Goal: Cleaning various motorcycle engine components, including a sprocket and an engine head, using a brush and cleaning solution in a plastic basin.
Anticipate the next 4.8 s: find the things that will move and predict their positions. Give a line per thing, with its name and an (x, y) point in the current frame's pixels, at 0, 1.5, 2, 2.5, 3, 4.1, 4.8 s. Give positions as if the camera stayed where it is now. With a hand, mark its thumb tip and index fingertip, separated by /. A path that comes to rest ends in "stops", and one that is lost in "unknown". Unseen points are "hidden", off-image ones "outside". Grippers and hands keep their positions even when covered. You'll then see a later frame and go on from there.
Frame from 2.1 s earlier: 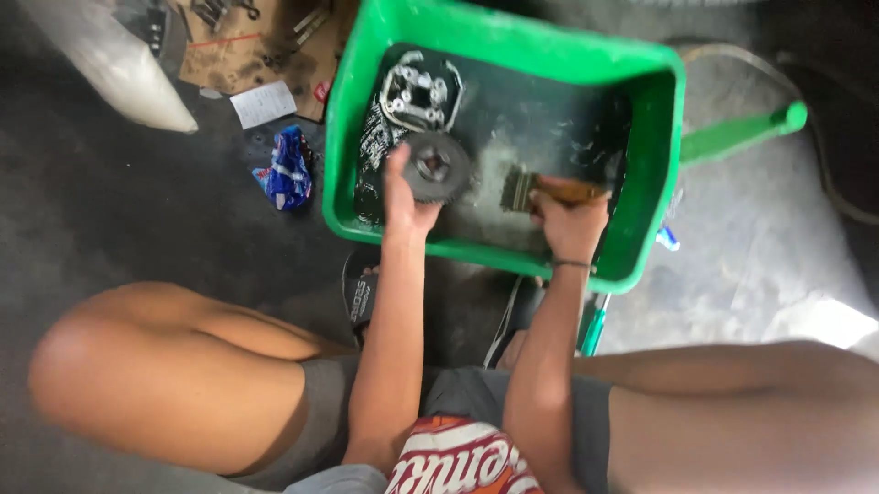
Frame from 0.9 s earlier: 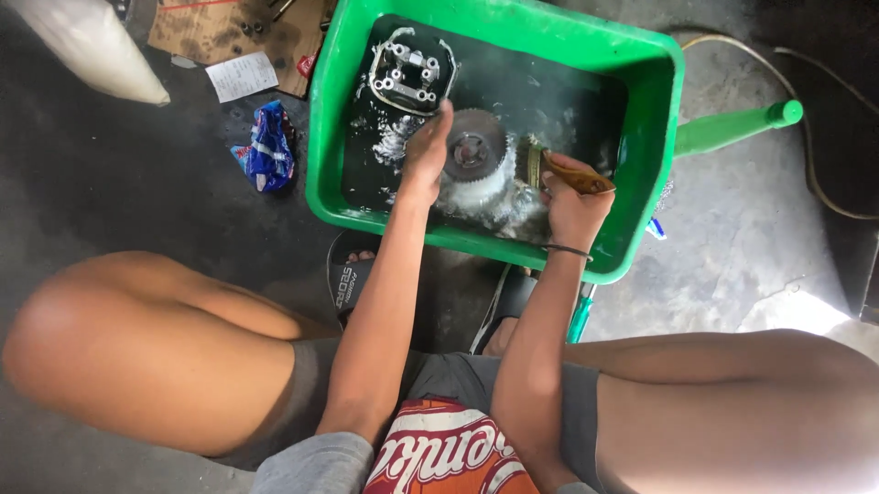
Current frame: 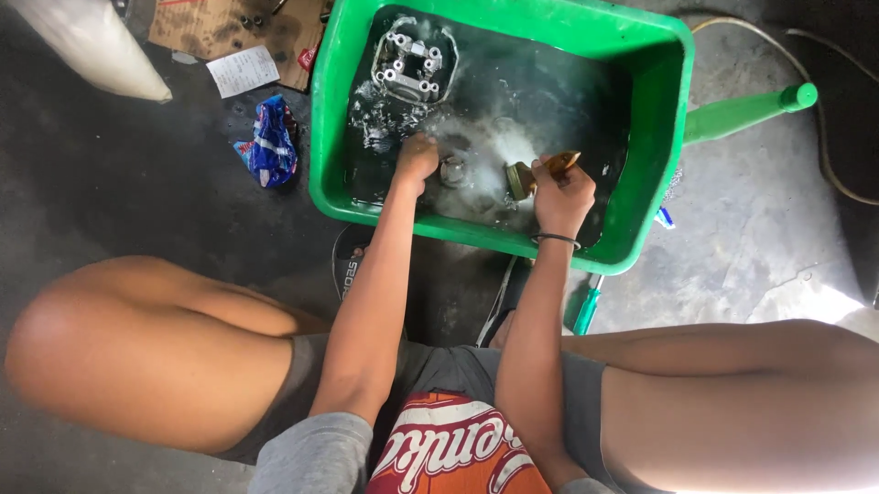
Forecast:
round metal sprocket: (452, 166) (398, 154) hidden hidden hidden hidden hidden
wooden-handled paintbrush: (541, 172) (502, 177) (506, 182) (512, 167) (517, 157) (543, 125) (520, 126)
left hand: (435, 138)/(440, 147) (392, 132)/(398, 131) (398, 150)/(394, 134) (446, 85)/(427, 56) (457, 94)/(395, 22) (437, 89)/(385, 19) (459, 86)/(380, 17)
right hand: (537, 165)/(544, 159) (475, 177)/(480, 162) (497, 163)/(502, 153) (520, 137)/(522, 132) (522, 131)/(519, 131) (515, 121)/(517, 120) (500, 117)/(514, 118)

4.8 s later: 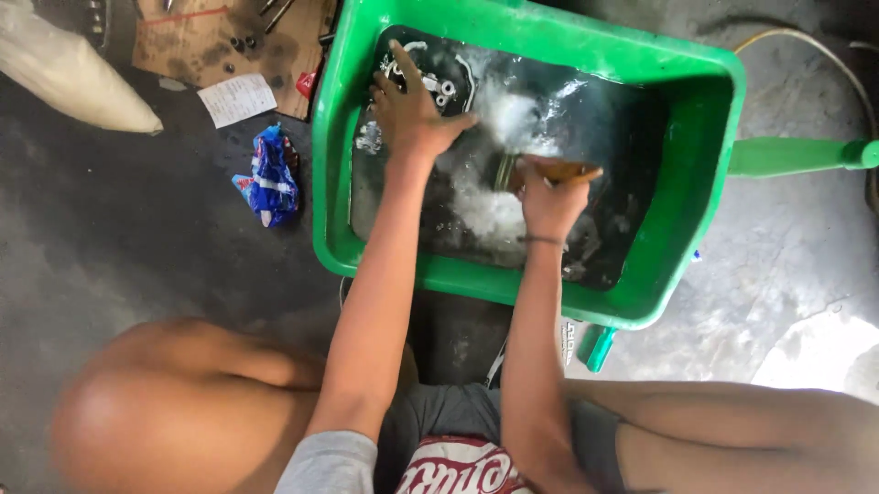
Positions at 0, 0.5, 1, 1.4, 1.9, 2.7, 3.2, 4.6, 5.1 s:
wooden-handled paintbrush: (547, 172) (583, 194) (575, 213) (542, 223) (557, 243) (553, 231) (526, 242) (502, 225) (501, 230)
metal engine cylinder head: (429, 82) (429, 82) (452, 128) (457, 169) (489, 192) (491, 194) (471, 177) (495, 170) (482, 170)
left hand: (478, 116)/(390, 44) (477, 123)/(419, 65) (478, 149)/(420, 100) (452, 202)/(428, 149) (397, 202)/(463, 187) (409, 191)/(457, 174) (452, 186)/(449, 167) (478, 151)/(497, 135) (469, 139)/(476, 135)
right hand: (524, 162)/(540, 162) (575, 186)/(573, 174) (589, 194)/(585, 182) (566, 227)/(557, 209) (569, 250)/(559, 229) (547, 237)/(543, 214) (537, 238)/(529, 206) (525, 221)/(514, 198) (518, 222)/(511, 199)

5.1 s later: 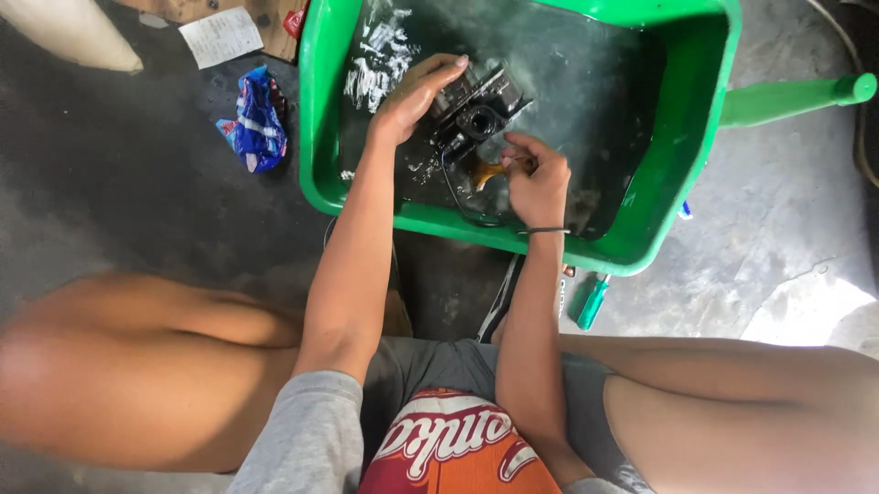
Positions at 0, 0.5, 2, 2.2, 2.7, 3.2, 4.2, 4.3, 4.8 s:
wooden-handled paintbrush: (494, 170) (497, 171) (581, 151) (551, 155) (510, 164) (572, 143) (571, 140) (597, 142) (607, 123)
metal engine cylinder head: (477, 107) (472, 104) (474, 106) (476, 105) (461, 104) (464, 111) (467, 104) (467, 105) (452, 95)
left hand: (464, 66)/(470, 67) (438, 43)/(463, 56) (493, 141)/(455, 81) (508, 149)/(455, 79) (480, 158)/(435, 75) (483, 168)/(445, 88) (476, 150)/(441, 108) (479, 153)/(446, 103) (482, 111)/(421, 74)
right hand: (512, 161)/(506, 137) (513, 163)/(508, 141) (564, 142)/(573, 127) (501, 148)/(515, 127) (477, 162)/(477, 145) (523, 160)/(542, 160) (531, 138)/(542, 112) (552, 144)/(568, 118) (561, 131)/(572, 108)

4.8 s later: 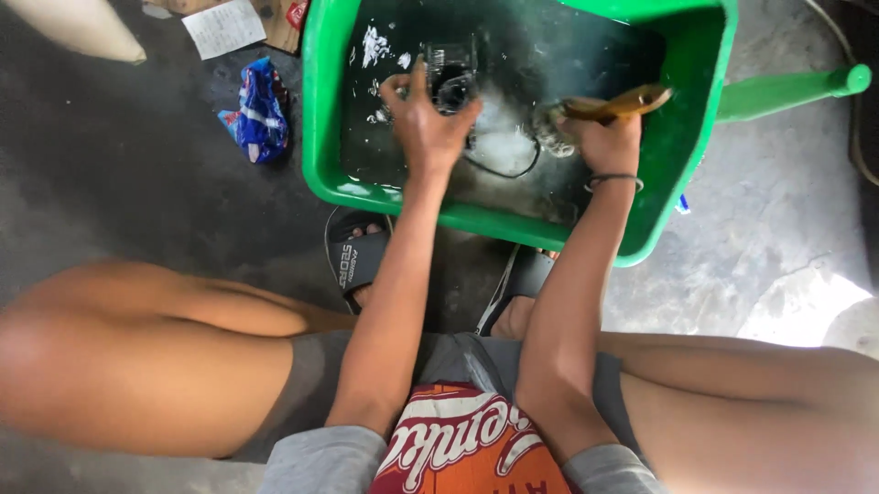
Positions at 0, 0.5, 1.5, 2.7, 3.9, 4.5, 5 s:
wooden-handled paintbrush: (602, 113) (592, 136) (545, 143) (573, 135) (549, 140) (576, 143) (573, 139)
metal engine cylinder head: (449, 85) (481, 95) (467, 111) (487, 101) (460, 105) (500, 117) (498, 120)
left hand: (479, 100)/(419, 64) (439, 91)/(441, 78) (444, 95)/(427, 61) (461, 78)/(445, 67) (385, 92)/(393, 87) (428, 91)/(441, 89) (427, 119)/(433, 123)
right hand: (557, 121)/(568, 98) (553, 142)/(563, 127) (523, 129)/(514, 106) (542, 135)/(549, 114) (527, 137)/(532, 118) (545, 147)/(553, 130) (541, 145)/(553, 131)

